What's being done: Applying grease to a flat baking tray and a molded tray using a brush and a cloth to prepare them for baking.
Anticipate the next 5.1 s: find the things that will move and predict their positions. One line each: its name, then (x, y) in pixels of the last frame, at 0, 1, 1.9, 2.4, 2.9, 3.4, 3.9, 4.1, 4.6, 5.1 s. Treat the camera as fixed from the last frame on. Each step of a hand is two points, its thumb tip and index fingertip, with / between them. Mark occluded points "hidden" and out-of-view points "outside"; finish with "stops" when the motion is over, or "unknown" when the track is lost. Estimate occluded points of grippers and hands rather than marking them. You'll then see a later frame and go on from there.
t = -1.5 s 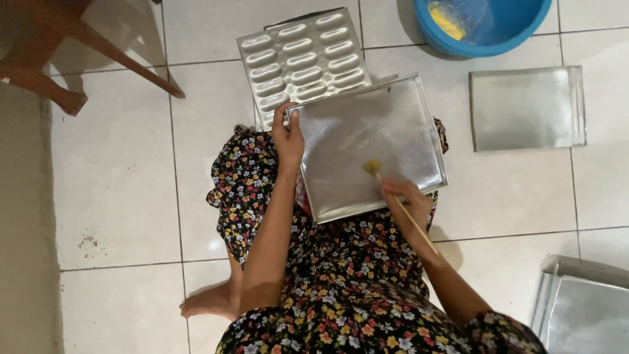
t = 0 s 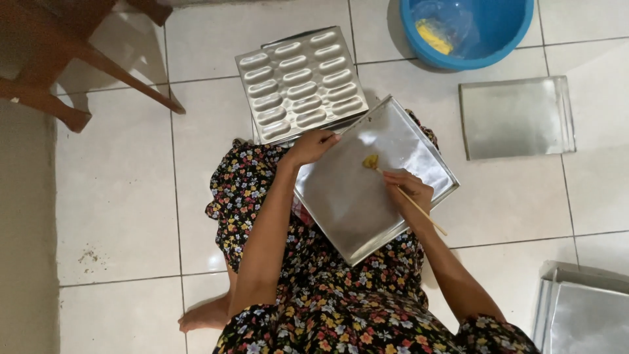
flat rectangular metal baking tray: (374, 180) (379, 163) (358, 151) (359, 148) (357, 130) (329, 123) (298, 122) (324, 137) (323, 132) (327, 129)
wooden-handled pastry brush: (406, 196) (404, 123) (436, 134) (384, 124) (334, 127) (336, 144) (346, 188) (343, 115) (325, 140) (317, 154)
left hand: (337, 135)/(334, 144) (337, 149)/(336, 123) (310, 144)/(303, 120) (313, 141)/(304, 118) (299, 134)/(289, 113) (272, 131)/(259, 111) (245, 135)/(228, 117) (269, 144)/(255, 124) (267, 141)/(252, 123) (270, 141)/(257, 119)
right hand: (384, 182)/(384, 181) (384, 109)/(383, 107) (419, 121)/(422, 117) (364, 111)/(363, 106) (308, 110)/(311, 109) (314, 126)/(309, 132) (320, 172)/(321, 176) (322, 101)/(318, 100) (298, 126)/(297, 127) (288, 140)/(287, 142)

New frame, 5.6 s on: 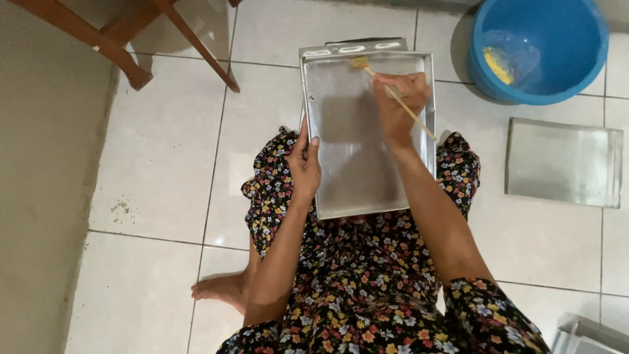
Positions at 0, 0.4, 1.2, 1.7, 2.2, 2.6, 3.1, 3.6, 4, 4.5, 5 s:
flat rectangular metal baking tray: (370, 135) (364, 130) (349, 123) (370, 121) (358, 100) (360, 102) (364, 112) (374, 115) (339, 112) (358, 126) (370, 119)
wooden-handled pastry brush: (397, 99) (398, 114) (420, 113) (371, 121) (398, 183) (393, 173) (378, 157) (364, 164) (435, 162) (396, 160) (351, 161)
left hand: (313, 138)/(304, 116) (309, 136)/(297, 115) (294, 132)/(281, 111) (309, 126)/(300, 104) (297, 107)/(289, 88) (292, 106)/(283, 87) (297, 112)/(291, 93) (307, 115)/(300, 96) (279, 114)/(271, 96) (293, 126)/(285, 106) (307, 127)/(299, 107)
right hand: (374, 77)/(375, 77) (382, 90)/(380, 94) (403, 84)/(402, 88) (347, 97)/(345, 104) (365, 188)/(366, 181) (360, 180)/(359, 174) (343, 165)/(344, 157) (329, 175)/(330, 168) (401, 180)/(399, 170) (363, 169)/(365, 165) (339, 144)/(339, 137)

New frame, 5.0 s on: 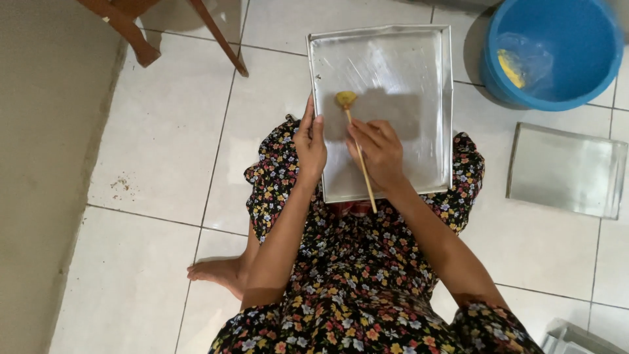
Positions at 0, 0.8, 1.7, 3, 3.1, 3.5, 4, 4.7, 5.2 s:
flat rectangular metal baking tray: (382, 112) (391, 125) (397, 125) (390, 99) (401, 117) (369, 101) (369, 112) (365, 104) (354, 109)
wooden-handled pastry brush: (359, 153) (355, 166) (358, 157) (362, 203) (363, 160) (368, 218) (376, 194) (395, 195) (397, 199)
left hand: (316, 116)/(310, 94) (327, 125)/(321, 101) (338, 129)/(331, 107) (331, 112)/(320, 87) (338, 121)/(332, 97) (311, 115)/(302, 94) (314, 124)/(305, 103) (306, 120)/(297, 100) (297, 122)/(288, 102)
right hand: (348, 135)/(349, 128) (353, 151)/(341, 141) (356, 162)/(355, 155) (350, 192)/(350, 187) (357, 153)/(358, 144) (356, 206)/(354, 199) (366, 180)/(365, 176) (382, 181)/(385, 180) (385, 184)/(386, 179)

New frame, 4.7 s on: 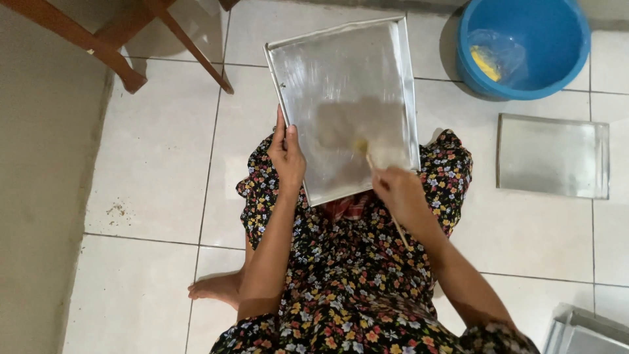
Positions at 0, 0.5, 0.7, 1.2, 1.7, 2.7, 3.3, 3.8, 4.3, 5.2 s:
flat rectangular metal baking tray: (346, 109) (336, 114) (356, 127) (372, 141) (368, 136) (364, 124) (337, 113) (313, 122) (330, 124) (333, 127)
wooden-handled pastry brush: (383, 195) (386, 199) (397, 126) (369, 126) (349, 144) (339, 179) (399, 171) (420, 159) (414, 169) (420, 148)
left hand: (290, 128)/(280, 109) (282, 131)/(271, 112) (296, 140)/(287, 121) (315, 143)/(309, 123) (310, 144)/(303, 123) (300, 132)/(296, 112) (276, 123)/(264, 104) (253, 126)/(242, 109) (265, 128)/(255, 112) (271, 132)/(263, 116)
right hand: (369, 182)/(372, 181) (373, 185)/(373, 180) (389, 110)/(390, 112) (366, 112)/(365, 113) (341, 131)/(341, 127) (326, 170)/(322, 165) (385, 174)/(369, 174) (408, 173)/(391, 166) (403, 173)/(383, 176) (400, 153)/(388, 149)

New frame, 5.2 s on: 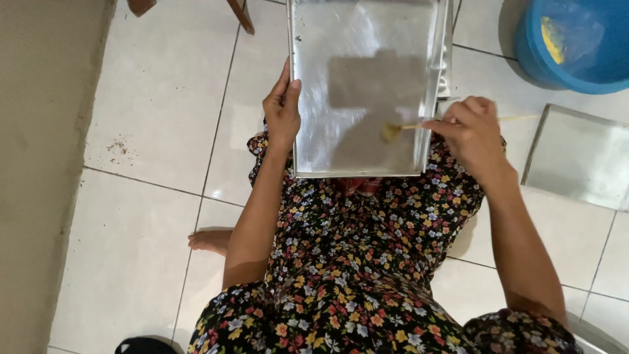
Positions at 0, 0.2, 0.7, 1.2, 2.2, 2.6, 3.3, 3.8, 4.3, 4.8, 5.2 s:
flat rectangular metal baking tray: (366, 87) (391, 97) (383, 97) (395, 115) (396, 110) (370, 89) (337, 93) (393, 82) (577, 184) (584, 198) (574, 200)
wooden-handled pastry brush: (460, 123) (406, 136) (399, 120) (383, 131) (399, 118) (390, 138) (412, 78) (440, 78) (482, 79) stops
left hand: (297, 83)/(289, 63) (324, 89)/(318, 67) (317, 89)/(310, 67) (335, 106)/(330, 85) (336, 100)/(330, 78) (307, 90)/(298, 69) (278, 95)/(267, 78) (326, 75)/(318, 54) (533, 172)/(531, 136) (547, 197)/(538, 166) (547, 197)/(528, 166)
right hand: (435, 126)/(423, 120) (386, 137)/(371, 136) (392, 111)/(385, 109) (375, 124)/(375, 115) (392, 98)/(394, 97) (382, 121)/(378, 110) (402, 69)/(401, 62) (473, 83)/(468, 77) outside (624, 229)/outside (622, 226)/outside

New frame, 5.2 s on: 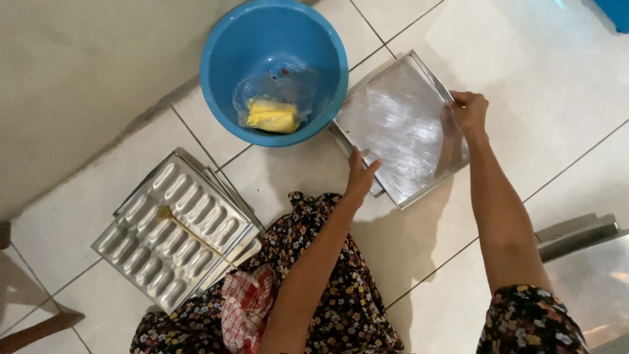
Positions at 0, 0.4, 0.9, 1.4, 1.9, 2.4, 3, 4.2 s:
flat rectangular metal baking tray: (404, 129) (396, 124) (404, 132) (403, 131) (403, 132) (400, 139) (409, 140) (416, 143)
left hand: (382, 158)/(354, 145) (367, 148)/(337, 137) (379, 156)/(349, 141) (380, 141)/(357, 115) (400, 188)/(389, 143) (388, 211)/(402, 177) (386, 174)/(362, 149) (387, 182)/(362, 162)
right hand: (452, 103)/(450, 91) (440, 98)/(440, 93) (452, 113)/(454, 109) (454, 133)/(458, 128) (371, 82)/(375, 68) (413, 73)/(413, 61) (463, 139)/(466, 120) (470, 148)/(472, 138)

